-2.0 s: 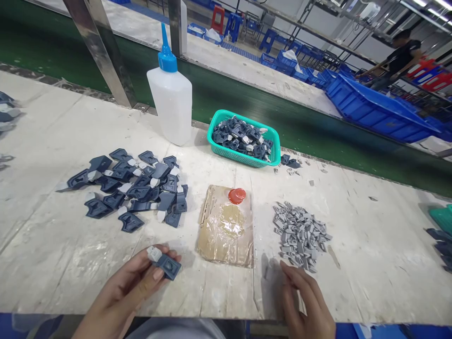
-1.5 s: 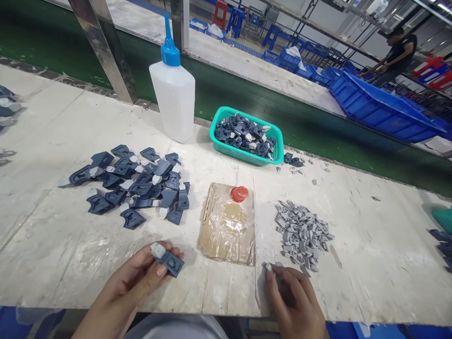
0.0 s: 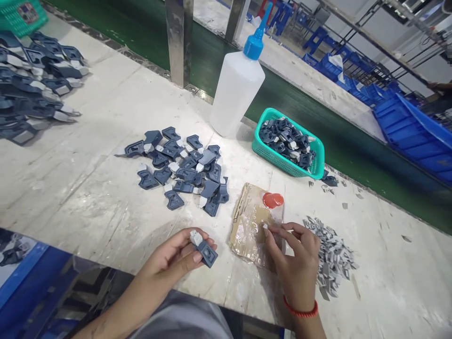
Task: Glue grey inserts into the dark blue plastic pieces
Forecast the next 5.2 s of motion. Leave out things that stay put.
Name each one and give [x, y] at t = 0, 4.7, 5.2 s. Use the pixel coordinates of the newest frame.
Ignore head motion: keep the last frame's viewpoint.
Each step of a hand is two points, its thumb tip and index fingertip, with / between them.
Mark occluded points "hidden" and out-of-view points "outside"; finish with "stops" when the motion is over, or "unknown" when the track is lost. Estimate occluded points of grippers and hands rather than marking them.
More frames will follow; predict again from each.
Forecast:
dark blue plastic piece with pale tip: [174, 200] [173, 196] [162, 204]
left hand: [206, 246]/[208, 239] [185, 206]/[181, 190] [172, 207]/[173, 202]

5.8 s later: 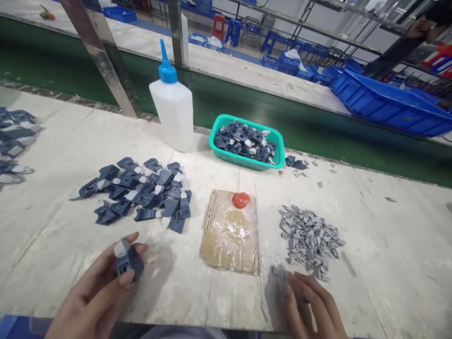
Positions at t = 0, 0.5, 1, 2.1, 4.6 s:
dark blue plastic piece with pale tip: [129, 261] [142, 265] [147, 283] [153, 284] [49, 257]
small grey insert: [278, 271] [275, 272] [246, 237] [241, 232] hidden
left hand: [138, 260]/[130, 241] [153, 268]/[147, 246] [138, 277]/[144, 257] [145, 278]/[158, 266] [51, 253]/[51, 229]
right hand: [289, 291]/[289, 282] [284, 283]/[282, 273] [253, 243]/[253, 239] [244, 237]/[244, 231] unknown

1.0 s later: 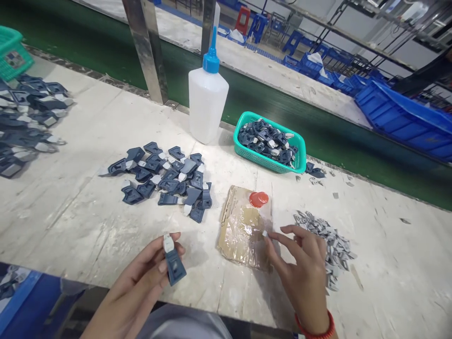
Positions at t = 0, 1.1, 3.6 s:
dark blue plastic piece with pale tip: [174, 262] [178, 264] [87, 224]
left hand: [169, 255]/[169, 238] [172, 257]/[181, 248] [90, 220]/[89, 198]
right hand: [270, 241]/[271, 237] [264, 233]/[266, 228] unknown

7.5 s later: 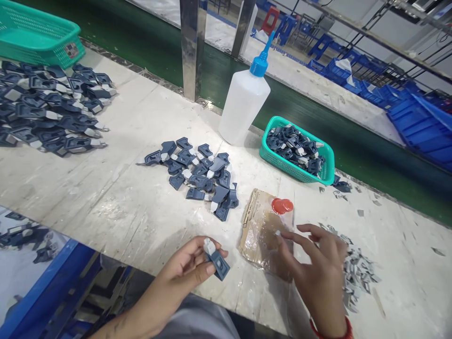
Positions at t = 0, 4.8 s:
right hand: [287, 240]/[291, 237] [308, 280]/[307, 269]

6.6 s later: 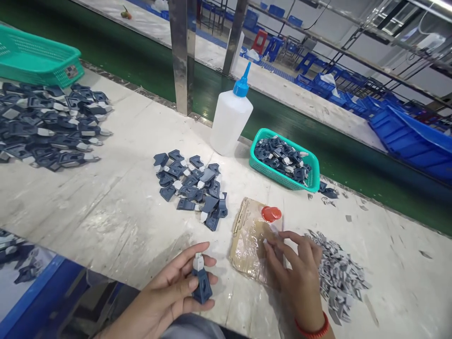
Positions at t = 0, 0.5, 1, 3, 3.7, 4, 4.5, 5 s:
dark blue plastic piece with pale tip: [201, 281] [202, 279] [212, 273] hidden hidden hidden hidden hidden
small grey insert: [266, 241] [276, 243] [267, 246] hidden hidden hidden hidden hidden
dark blue plastic piece with pale tip: [168, 192] [168, 192] [168, 192] [168, 192] [166, 192] [154, 193] [164, 210] [177, 232]
left hand: [202, 271]/[205, 246] [200, 273]/[205, 256] [212, 267]/[215, 256] unknown
right hand: [270, 246]/[270, 244] [279, 248]/[282, 244] [271, 254]/[274, 249] [300, 286]/[300, 274] unknown

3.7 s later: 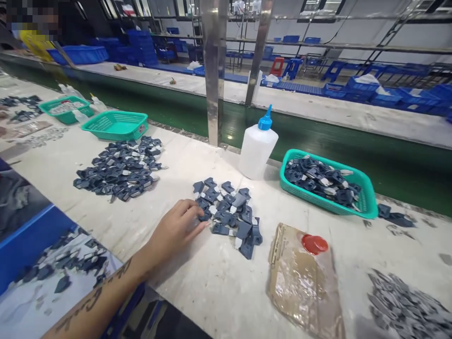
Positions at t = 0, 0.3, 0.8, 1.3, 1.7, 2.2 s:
dark blue plastic piece with pale tip: [205, 215] [194, 216] [203, 232] [215, 255] [238, 301] [234, 299]
small grey insert: hidden hidden outside outside [328, 290] [311, 274]

